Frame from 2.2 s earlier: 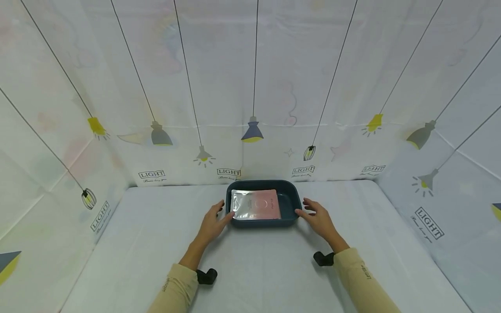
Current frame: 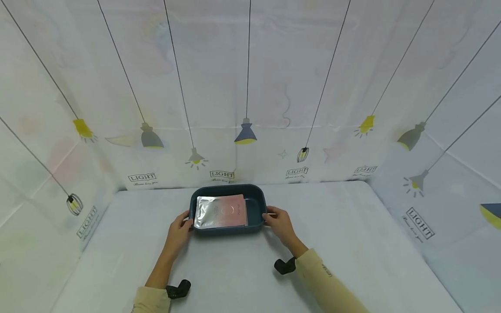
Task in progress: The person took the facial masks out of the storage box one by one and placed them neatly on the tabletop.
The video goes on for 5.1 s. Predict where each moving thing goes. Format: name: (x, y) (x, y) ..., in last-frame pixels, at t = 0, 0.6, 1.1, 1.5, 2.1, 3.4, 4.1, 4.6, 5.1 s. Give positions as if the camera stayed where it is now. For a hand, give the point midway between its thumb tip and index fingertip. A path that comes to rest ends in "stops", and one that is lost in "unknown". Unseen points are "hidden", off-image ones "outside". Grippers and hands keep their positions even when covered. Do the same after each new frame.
dark teal storage box: (228, 210) (207, 212) stops
pink and silver mask packet: (221, 211) (200, 213) (200, 213) (200, 213) (200, 213) (199, 212) (201, 210) (212, 204) (222, 198)
left hand: (198, 213) (177, 214) stops
right hand: (270, 210) (250, 213) (249, 213) (253, 212) (252, 199) (225, 211) (229, 204) (238, 199) (248, 192)

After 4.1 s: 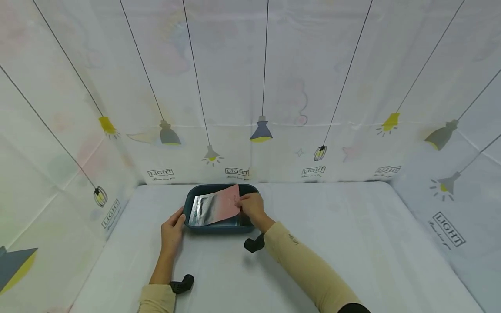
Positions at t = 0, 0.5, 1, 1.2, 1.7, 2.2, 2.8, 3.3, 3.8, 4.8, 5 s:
pink and silver mask packet: (215, 207) (226, 201) (236, 196) (242, 194) (264, 188) (286, 187) (291, 193) (291, 198) stops
right hand: (244, 201) (252, 197) (263, 190) (269, 188) (291, 184) (312, 186) (316, 192) (315, 197) (317, 202) (307, 194) (301, 192)

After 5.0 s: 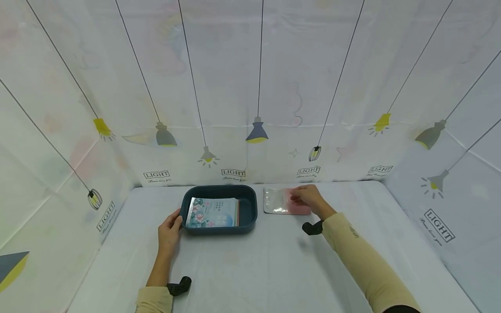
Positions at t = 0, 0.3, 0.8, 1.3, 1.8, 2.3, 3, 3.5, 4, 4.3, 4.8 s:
blue floral mask packet: (211, 212) (211, 212) (211, 212) (211, 212) (211, 212) (211, 212) (208, 211) (209, 208) (225, 199) (235, 192) (266, 178)
right hand: (296, 192) (287, 190) (268, 187) (249, 193) (240, 205) (238, 210) (234, 207) (235, 203) (248, 194) (260, 187) (292, 175)

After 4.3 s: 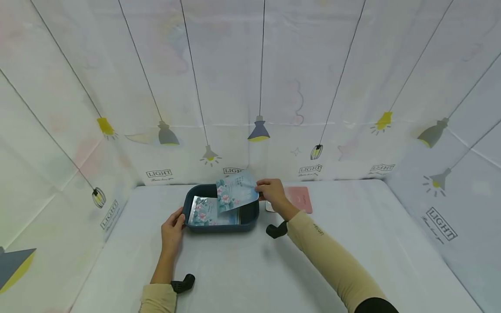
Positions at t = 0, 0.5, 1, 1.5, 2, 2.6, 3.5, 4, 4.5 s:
blue floral mask packet: (237, 190) (268, 176) (301, 175) (321, 180) (331, 191) (331, 197) stops
right hand: (262, 186) (294, 174) (327, 174) (347, 180) (357, 189) (358, 197) (355, 195) (325, 181) (299, 175)

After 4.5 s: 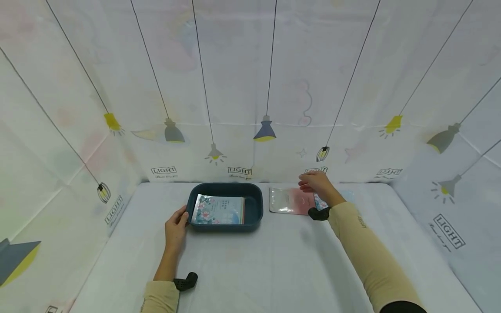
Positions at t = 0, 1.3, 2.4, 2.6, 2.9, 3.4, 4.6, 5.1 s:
blue floral mask packet: (217, 210) (217, 210) (215, 205) (219, 203) (231, 196) (248, 190) (291, 215) (292, 222)
right hand: (305, 177) (244, 206) (239, 199) (242, 196) (253, 190) (272, 185) (316, 211) (317, 218)

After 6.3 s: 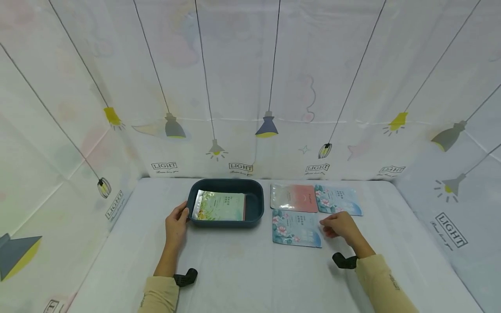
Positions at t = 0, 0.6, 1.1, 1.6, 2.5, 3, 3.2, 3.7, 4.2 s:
green floral mask packet: (218, 206) (218, 206) (218, 206) (218, 206) (217, 204) (215, 203) (217, 200) (230, 199) (240, 199)
right hand: (326, 222) (292, 188) (260, 189) (244, 208) (242, 205) (239, 201) (240, 198) (249, 193) (260, 188)

